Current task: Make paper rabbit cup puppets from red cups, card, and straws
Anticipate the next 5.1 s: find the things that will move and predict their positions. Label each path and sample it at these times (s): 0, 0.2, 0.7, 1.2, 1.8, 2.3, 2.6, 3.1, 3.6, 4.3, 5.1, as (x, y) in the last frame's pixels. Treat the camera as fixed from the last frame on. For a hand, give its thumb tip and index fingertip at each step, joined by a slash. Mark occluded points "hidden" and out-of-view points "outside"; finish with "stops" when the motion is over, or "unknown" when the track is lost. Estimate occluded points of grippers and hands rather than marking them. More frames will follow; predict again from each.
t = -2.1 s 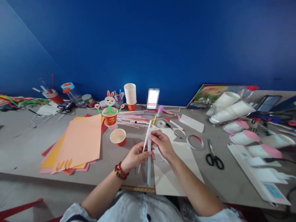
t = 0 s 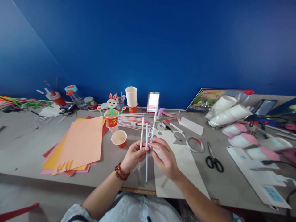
white straw: (142, 139) (141, 139) (141, 140) (142, 142) (144, 144) (144, 145) (143, 143) (140, 144) (139, 144) (138, 143) (142, 130)
pale blue straw: (147, 152) (147, 152) (146, 150) (147, 151) (148, 155) (148, 154) (146, 152) (147, 151) (145, 150) (144, 150) (149, 137)
pale blue straw: (154, 125) (155, 123) (147, 128) (146, 131) (150, 134) (151, 134) (150, 134) (145, 135) (145, 134) (143, 134) (148, 133)
pink striped straws: hidden hidden hidden hidden hidden hidden hidden hidden hidden (133, 111) (163, 131)
left hand: (149, 147)/(146, 148) (148, 147)/(146, 147) (148, 145)/(144, 148) (148, 145)/(148, 148) (149, 148)/(151, 153) (150, 147)/(152, 151) (149, 147)/(150, 150) (147, 146)/(149, 148) (146, 145)/(147, 147) (145, 143)/(147, 145) (148, 129)/(152, 130)
right hand: (155, 151)/(148, 144) (154, 150)/(152, 139) (151, 148)/(152, 136) (149, 148)/(149, 136) (149, 143)/(150, 140) (149, 144)/(151, 143) (147, 143)/(150, 144) (147, 121)/(146, 124) (138, 121)/(138, 117) (145, 118)/(145, 119) (168, 144)/(167, 146)

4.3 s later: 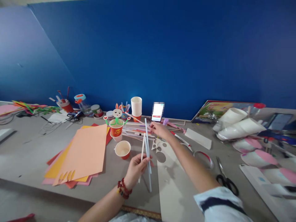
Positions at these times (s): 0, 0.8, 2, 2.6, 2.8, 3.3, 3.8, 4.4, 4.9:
white straw: (142, 155) (147, 142) (142, 147) (141, 147) (142, 148) (143, 149) stops
pale blue straw: (148, 164) (154, 150) (148, 152) (148, 152) (148, 152) (150, 153) stops
pink striped straws: (138, 121) (168, 145) (152, 157) (152, 159) (152, 157) (153, 159) stops
left hand: (150, 157)/(151, 159) (153, 142)/(157, 143) (150, 149)/(153, 147) (151, 148)/(153, 149) (151, 149)/(154, 150) (152, 150)/(155, 152) (153, 152)/(156, 154) stops
right hand: (149, 128)/(150, 129) (175, 160)/(173, 161) (157, 178)/(157, 179) (156, 180)/(155, 179) (154, 178)/(155, 179) (154, 179)/(154, 179) (155, 181)/(155, 181) stops

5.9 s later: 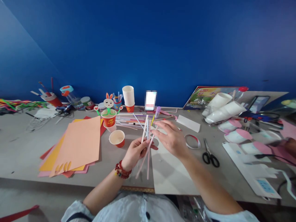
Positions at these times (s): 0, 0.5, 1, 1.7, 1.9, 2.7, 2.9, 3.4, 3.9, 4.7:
white straw: (143, 137) (143, 138) (140, 139) (144, 139) (142, 140) (146, 144) (145, 143) (137, 132) (133, 128) (132, 127)
pale blue straw: (146, 146) (149, 148) (143, 151) (146, 150) (144, 151) (147, 153) (148, 154) (142, 139) (140, 135) (140, 136)
pink striped straws: (148, 154) (151, 157) (153, 161) (149, 150) (148, 148) (150, 157) (151, 156) (146, 144) (144, 140) (143, 139)
left hand: (150, 139)/(153, 145) (150, 141)/(151, 147) (146, 141)/(147, 147) (150, 142)/(152, 147) (149, 142)/(151, 146) (153, 147)/(155, 153) (154, 147)/(157, 153) (147, 134)/(149, 138) (144, 129)/(145, 135) (142, 129)/(144, 133)
right hand: (158, 132)/(152, 132) (156, 132)/(155, 126) (157, 147)/(160, 148) (157, 137)/(157, 130) (160, 134)/(162, 132) (155, 134)/(156, 134) (154, 134)/(156, 134) (149, 163)/(154, 168) (152, 166)/(155, 173) (148, 163)/(151, 173)

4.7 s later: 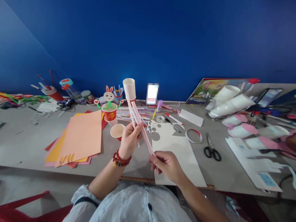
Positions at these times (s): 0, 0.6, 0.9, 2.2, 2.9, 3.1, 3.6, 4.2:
white straw: (133, 121) (135, 121) (136, 124) (143, 137) (141, 136) (140, 136) (140, 136) (142, 135)
pale blue straw: (141, 129) (141, 129) (142, 131) (148, 150) stops
pink striped straws: (144, 133) (145, 132) (145, 135) (150, 143) (149, 145) stops
left hand: (143, 122)/(145, 127) (144, 123)/(145, 127) (146, 128)/(147, 132) (151, 139)/(153, 142) (150, 137)/(151, 142) (150, 136)/(151, 141) (149, 136)/(150, 143) (152, 138)/(154, 143)
right hand: (149, 156)/(152, 166) (152, 156)/(152, 165) (148, 160)/(151, 168) (149, 131)/(152, 133) (148, 132)/(152, 133) (148, 132)/(152, 133) stops

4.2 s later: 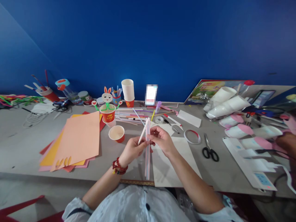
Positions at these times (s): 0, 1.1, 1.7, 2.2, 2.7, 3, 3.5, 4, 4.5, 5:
pink striped straws: (148, 148) (151, 141) (151, 139) (150, 138) (149, 136) stops
left hand: (151, 140)/(153, 144) (153, 148)/(152, 152) (153, 147)/(152, 152) (152, 147)/(151, 152) (149, 144)/(154, 148) (149, 144)/(153, 146) (148, 144)/(151, 148) (148, 145)/(152, 148) (148, 144)/(154, 147) (146, 141)/(153, 145)
right hand: (147, 136)/(150, 133) (153, 115)/(152, 117) (152, 117)/(149, 118) (148, 131)/(149, 131) (147, 130)/(147, 129) stops

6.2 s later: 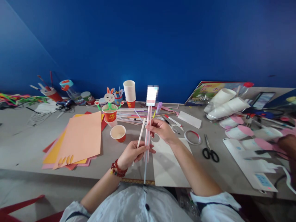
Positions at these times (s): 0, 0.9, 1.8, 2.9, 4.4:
white straw: (139, 141) (140, 140) (138, 136) (137, 138) (141, 134)
left hand: (150, 145)/(154, 148) (150, 146)/(154, 150) (150, 139)/(152, 143) (144, 136)/(143, 131) (148, 137)/(151, 143)
right hand: (146, 127)/(148, 128) (145, 133)/(149, 133) (144, 134)/(146, 134) (147, 132)/(149, 133) (145, 133)/(148, 134)

